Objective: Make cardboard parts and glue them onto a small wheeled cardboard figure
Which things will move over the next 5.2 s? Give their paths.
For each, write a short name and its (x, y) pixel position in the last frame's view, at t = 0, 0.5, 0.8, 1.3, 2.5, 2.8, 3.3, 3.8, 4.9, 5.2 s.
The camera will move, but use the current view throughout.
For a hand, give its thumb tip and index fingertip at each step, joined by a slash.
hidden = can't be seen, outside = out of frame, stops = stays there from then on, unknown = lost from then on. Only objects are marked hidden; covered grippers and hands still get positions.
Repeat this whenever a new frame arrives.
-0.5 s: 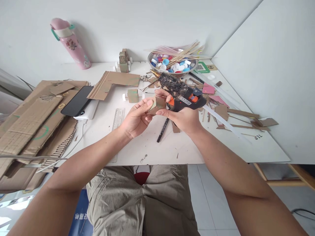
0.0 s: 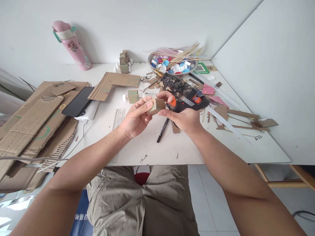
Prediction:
small folded cardboard part: (157, 106) (159, 105) (160, 105) (159, 106) (143, 95) stops
black hot glue gun: (184, 93) (179, 98) (178, 100) (175, 103) (175, 96) (173, 97) (173, 97) (173, 98) stops
left hand: (159, 100)/(149, 101) (162, 102)/(155, 102) (158, 101)/(155, 102) (160, 101)/(153, 106) (143, 102)/(142, 96) (143, 101)/(142, 96) (145, 102)/(142, 95) (141, 99)/(143, 93) (137, 97)/(142, 91) (137, 97)/(142, 92)
right hand: (148, 114)/(161, 103) (151, 110)/(161, 105) (153, 109)/(164, 106) (149, 109)/(154, 102) (164, 101)/(165, 110) (164, 102)/(166, 108) (163, 102)/(166, 108) (162, 105)/(171, 108) (157, 107)/(176, 107) (158, 106)/(176, 107)

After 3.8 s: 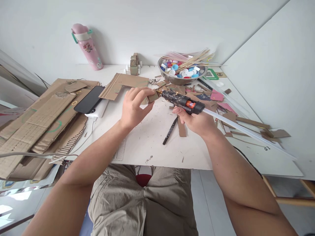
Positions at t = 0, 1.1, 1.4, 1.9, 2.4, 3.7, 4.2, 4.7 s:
small folded cardboard part: (153, 96) (152, 95) (152, 95) (150, 94) (145, 93) (162, 106) (164, 109) (161, 106)
black hot glue gun: (183, 102) (181, 102) (181, 102) (181, 103) (182, 103) (194, 102) (196, 96) (185, 99)
left hand: (149, 101)/(152, 95) (146, 98)/(151, 93) (146, 98)/(151, 94) (143, 97)/(150, 92) (145, 97)/(146, 89) (168, 113)/(161, 102) (169, 118)/(164, 106) (158, 111)/(160, 105)
right hand: (172, 108)/(179, 111) (168, 109)/(185, 111) (169, 109)/(185, 111) (167, 110)/(185, 112) (164, 112)/(186, 112) (168, 105)/(171, 112) (169, 103)/(175, 108) (159, 109)/(168, 108)

